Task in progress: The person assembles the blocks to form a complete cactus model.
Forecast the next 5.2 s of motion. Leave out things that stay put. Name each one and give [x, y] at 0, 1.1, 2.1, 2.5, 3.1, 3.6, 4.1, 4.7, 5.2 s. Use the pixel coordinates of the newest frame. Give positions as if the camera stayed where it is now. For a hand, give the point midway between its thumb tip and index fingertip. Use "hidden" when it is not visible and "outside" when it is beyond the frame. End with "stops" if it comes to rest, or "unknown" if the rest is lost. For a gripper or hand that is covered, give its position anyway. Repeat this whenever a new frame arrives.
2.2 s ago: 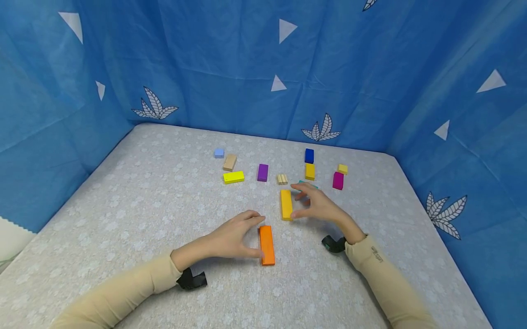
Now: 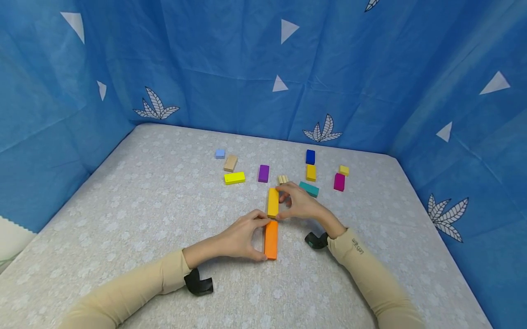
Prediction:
small striped wooden block: [282, 179] [282, 179] [282, 179] [282, 179] [282, 179] [282, 180] [282, 178] [275, 184] [273, 187]
left hand: [270, 241] [268, 240] [268, 235] [273, 226] unknown
right hand: [274, 204] [274, 204] [279, 196] [287, 176] [285, 176] [284, 180] [283, 177] [276, 185] [275, 188]

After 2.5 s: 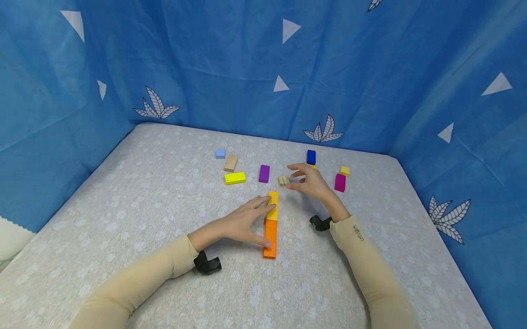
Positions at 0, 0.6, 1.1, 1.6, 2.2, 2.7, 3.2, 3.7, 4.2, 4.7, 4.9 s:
small striped wooden block: [283, 180] [283, 180] [283, 180] [283, 178] [275, 185] stops
right hand: [287, 177] [285, 177] [285, 180] [284, 178] [276, 185] [275, 188] [276, 188] [275, 187] [287, 182] [311, 182] [316, 185]

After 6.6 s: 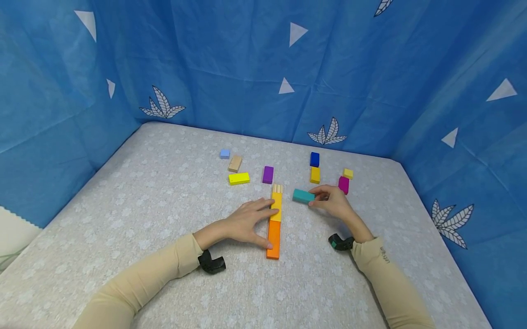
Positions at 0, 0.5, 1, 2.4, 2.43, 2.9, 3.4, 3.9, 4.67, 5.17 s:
teal block: [303, 196] [294, 201] stops
short golden-yellow block: [315, 175] [315, 175] [315, 175] [315, 175] [315, 175] [315, 174] [314, 174] [313, 175] [310, 181] [305, 186]
right hand: [310, 199] [301, 203] [298, 205] [317, 175] [317, 173] [318, 171] [317, 175] [317, 175] [314, 181] [308, 185]

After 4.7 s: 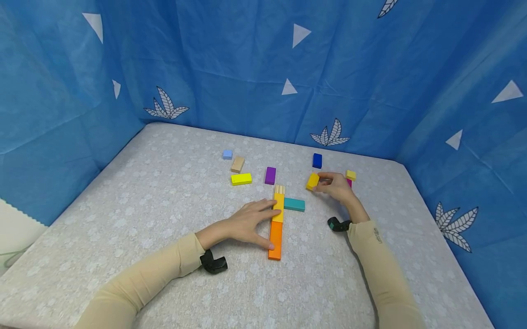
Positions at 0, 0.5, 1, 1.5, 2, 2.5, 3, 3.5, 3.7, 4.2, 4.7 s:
short golden-yellow block: [312, 182] [307, 187] [304, 189] stops
right hand: [316, 182] [310, 186] [307, 190] [306, 191] [305, 193] [305, 193] [305, 193] [311, 183] [314, 172] [321, 155] [321, 158]

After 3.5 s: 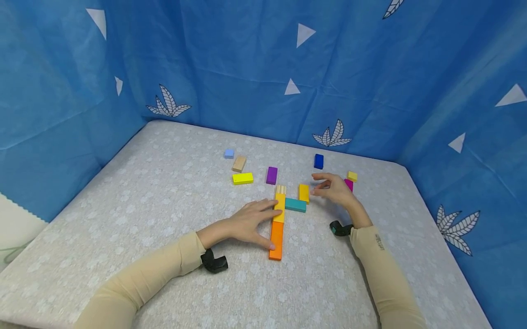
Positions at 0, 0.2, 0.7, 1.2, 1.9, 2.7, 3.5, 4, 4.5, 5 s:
dark blue block: [319, 161] [319, 161] [319, 161] [319, 160] [316, 161] [312, 164] [307, 172] [305, 175] stops
right hand: [313, 183] [316, 173] [323, 155] [323, 159] [321, 161] [315, 163] [310, 173] [309, 175] stops

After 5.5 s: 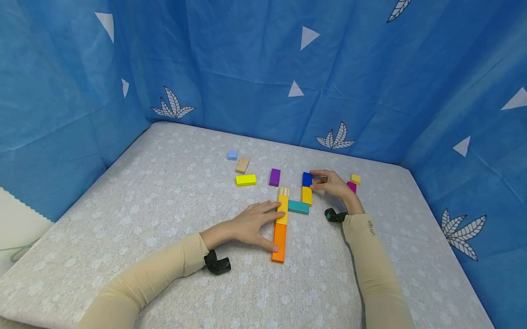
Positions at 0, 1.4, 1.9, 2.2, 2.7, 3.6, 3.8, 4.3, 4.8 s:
right hand: [310, 180] [305, 194] [303, 198] unknown

